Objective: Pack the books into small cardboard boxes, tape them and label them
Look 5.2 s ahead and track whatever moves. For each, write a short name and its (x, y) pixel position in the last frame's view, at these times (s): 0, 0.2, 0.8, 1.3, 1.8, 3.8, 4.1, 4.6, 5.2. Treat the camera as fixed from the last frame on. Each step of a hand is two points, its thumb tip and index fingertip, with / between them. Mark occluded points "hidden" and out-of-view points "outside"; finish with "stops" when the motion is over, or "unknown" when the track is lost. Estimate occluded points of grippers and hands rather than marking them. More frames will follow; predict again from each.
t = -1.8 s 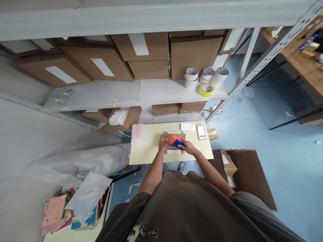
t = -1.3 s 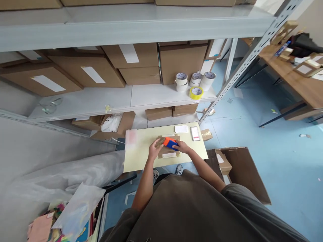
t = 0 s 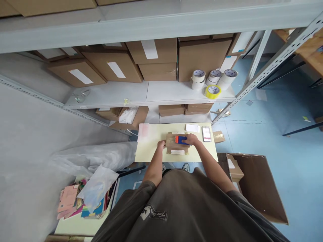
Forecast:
orange and blue tape dispenser: (181, 139) (181, 139) (195, 141) (202, 142) hidden (203, 149) stops
left hand: (167, 138)/(165, 138) (167, 136)/(163, 135) (172, 137)/(169, 135) (173, 137)/(169, 135) (172, 137)/(168, 135) (172, 149)/(164, 140) (167, 139)/(165, 134) (172, 151)/(167, 139) (171, 148)/(170, 145)
right hand: (183, 141)/(184, 139) (182, 141)/(185, 139) (194, 141)/(199, 141) (202, 143)/(207, 141) unknown

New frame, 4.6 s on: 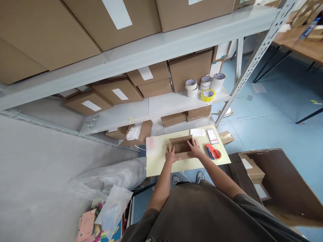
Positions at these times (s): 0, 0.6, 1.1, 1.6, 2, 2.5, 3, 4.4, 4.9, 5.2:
pink book in plastic wrap: (151, 145) (151, 145) (151, 145) (150, 145) (149, 144) (167, 139) (182, 145) hidden hidden hidden
left hand: (181, 159)/(175, 148) (180, 156)/(178, 153) (157, 149)/(156, 145) unknown
right hand: (188, 156)/(187, 141) (189, 154)/(186, 138) (160, 148)/(162, 141) (150, 150)/(152, 147) (150, 146)/(153, 142) (171, 139)/(171, 138) (184, 138)/(181, 133) unknown

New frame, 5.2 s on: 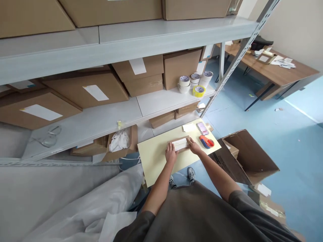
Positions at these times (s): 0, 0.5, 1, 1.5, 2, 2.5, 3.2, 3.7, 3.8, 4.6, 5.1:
orange and blue tape dispenser: (206, 142) (203, 139) (204, 140) (196, 139) (181, 143) (188, 142) (190, 142) (187, 139) (186, 138) (188, 140) (189, 140)
left hand: (176, 151)/(174, 144) (177, 149)/(172, 142) (175, 151)/(169, 144) (179, 156)/(171, 144) (177, 151)/(174, 143) (181, 139)/(182, 141) (186, 139)/(186, 141) (182, 136)/(182, 138) (179, 137)/(180, 138) unknown
right hand: (188, 145)/(187, 138) (203, 141)/(203, 133) (204, 145)/(204, 141) (202, 142)/(200, 138) (185, 145)/(185, 143) (190, 146)/(191, 145) (195, 146)/(194, 145) (191, 141)/(192, 142) (190, 138)/(192, 141) (190, 140)/(195, 140) (190, 140)/(195, 140)

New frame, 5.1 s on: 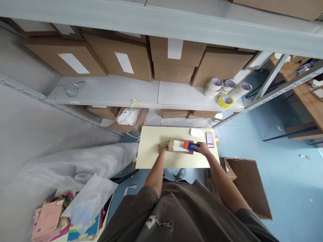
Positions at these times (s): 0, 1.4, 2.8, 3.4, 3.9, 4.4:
small cardboard box: (180, 146) (174, 145) (169, 148) (169, 149) (165, 146) (158, 147)
orange and blue tape dispenser: (190, 145) (186, 145) (179, 147) (184, 152) (185, 148) (163, 143)
right hand: (191, 146)/(196, 149) (188, 147)/(194, 151) (179, 150)/(184, 151) (185, 155)/(190, 156) (186, 150)/(190, 153) (161, 145)/(167, 145)

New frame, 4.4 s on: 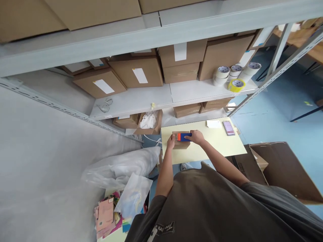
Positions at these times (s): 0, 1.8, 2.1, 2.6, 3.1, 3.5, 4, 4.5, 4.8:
small cardboard box: (181, 141) (186, 143) (185, 140) (187, 136) (191, 133) stops
orange and blue tape dispenser: (184, 137) (204, 146) (214, 140) (217, 140) stops
left hand: (174, 134)/(176, 135) (178, 136)/(178, 134) (178, 136)/(179, 136) (182, 133)/(182, 132) unknown
right hand: (185, 137)/(189, 136) (203, 143)/(205, 144) (215, 145)/(214, 141) (195, 136)/(195, 133) (198, 146)/(196, 139) (208, 134)/(209, 126) (214, 129)/(212, 124) (216, 125)/(215, 124) (214, 122)/(212, 124)

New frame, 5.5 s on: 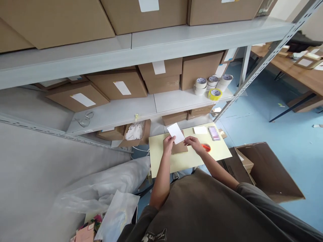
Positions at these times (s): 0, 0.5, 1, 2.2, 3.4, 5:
white shipping label: (176, 133) (176, 134) (180, 134) (195, 137) (195, 140) (128, 157)
left hand: (175, 136)/(175, 137) (177, 137)/(176, 138) (183, 137)/(181, 138) (199, 138)/(192, 135) (200, 140)/(199, 141) (121, 159)/(126, 159)
right hand: (185, 140)/(185, 142) (187, 140)/(187, 143) (193, 141)/(193, 143) (208, 138)/(207, 140) (206, 140)/(206, 142) (133, 136)/(137, 137)

